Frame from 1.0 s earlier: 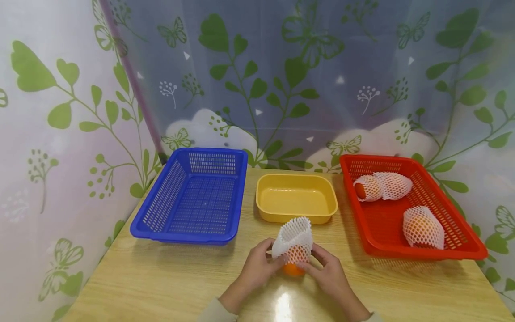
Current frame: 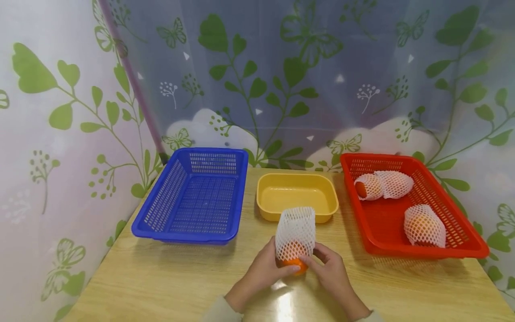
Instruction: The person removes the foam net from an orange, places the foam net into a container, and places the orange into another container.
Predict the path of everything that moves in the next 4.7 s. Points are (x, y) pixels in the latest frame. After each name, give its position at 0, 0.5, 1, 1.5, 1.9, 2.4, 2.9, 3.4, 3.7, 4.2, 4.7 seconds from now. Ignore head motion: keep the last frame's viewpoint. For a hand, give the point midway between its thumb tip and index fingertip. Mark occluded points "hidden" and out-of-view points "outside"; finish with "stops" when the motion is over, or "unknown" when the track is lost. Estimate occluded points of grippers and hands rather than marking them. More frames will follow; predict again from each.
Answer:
white foam net: (295, 233) (303, 219) (299, 191) (287, 185) (282, 192) stops
left hand: (292, 245) (293, 248) (294, 253) (293, 254) (292, 253) (290, 253) (289, 253) (289, 252) (291, 254) (294, 255) (290, 259)
right hand: (299, 244) (304, 228) (301, 204) (294, 194) (290, 190) (282, 200) (280, 204) (279, 203) (277, 206) (277, 204) (273, 201)

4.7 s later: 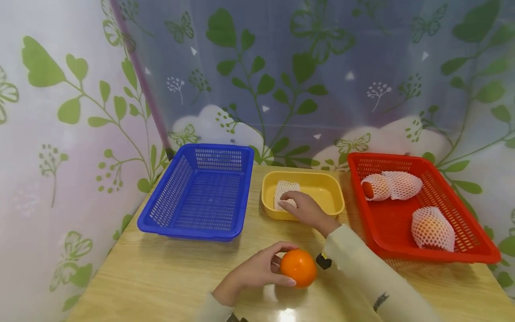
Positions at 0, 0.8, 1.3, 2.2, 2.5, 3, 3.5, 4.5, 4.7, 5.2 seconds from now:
orange: (298, 268) (244, 244) (213, 213) (195, 155) (196, 150) (203, 145) (204, 162) (200, 187) stops
left hand: (294, 258) (245, 234) (216, 204) (196, 145) (193, 136) (207, 135) (209, 156) (203, 180) stops
right hand: (278, 199) (244, 206) stops

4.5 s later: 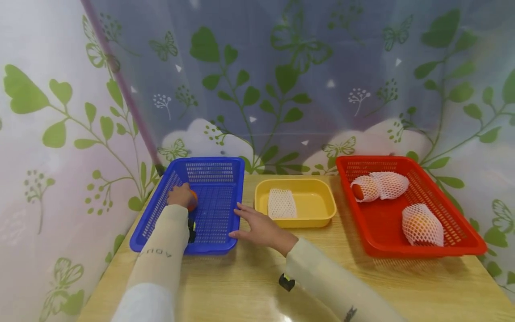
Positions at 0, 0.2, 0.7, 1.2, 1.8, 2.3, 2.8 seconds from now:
left hand: (195, 193) (196, 194) (198, 192) (206, 180) (235, 165) (278, 173) (310, 191)

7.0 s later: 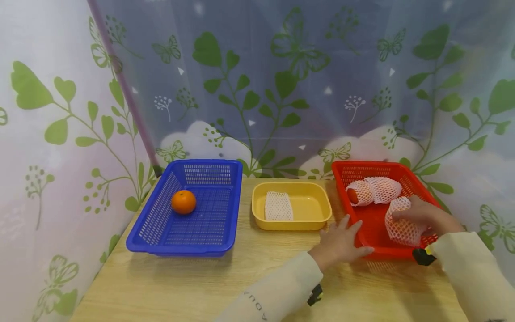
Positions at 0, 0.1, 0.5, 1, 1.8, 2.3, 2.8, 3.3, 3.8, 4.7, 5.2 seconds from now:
orange wrapped in white foam net: hidden (400, 220) (384, 216) (353, 217) (312, 229) (297, 246) (292, 255) (293, 257) stops
left hand: (363, 231) (362, 230) (351, 214) (329, 205) (302, 223) (296, 237) (290, 246) (288, 246) (289, 248) (288, 241) (288, 243)

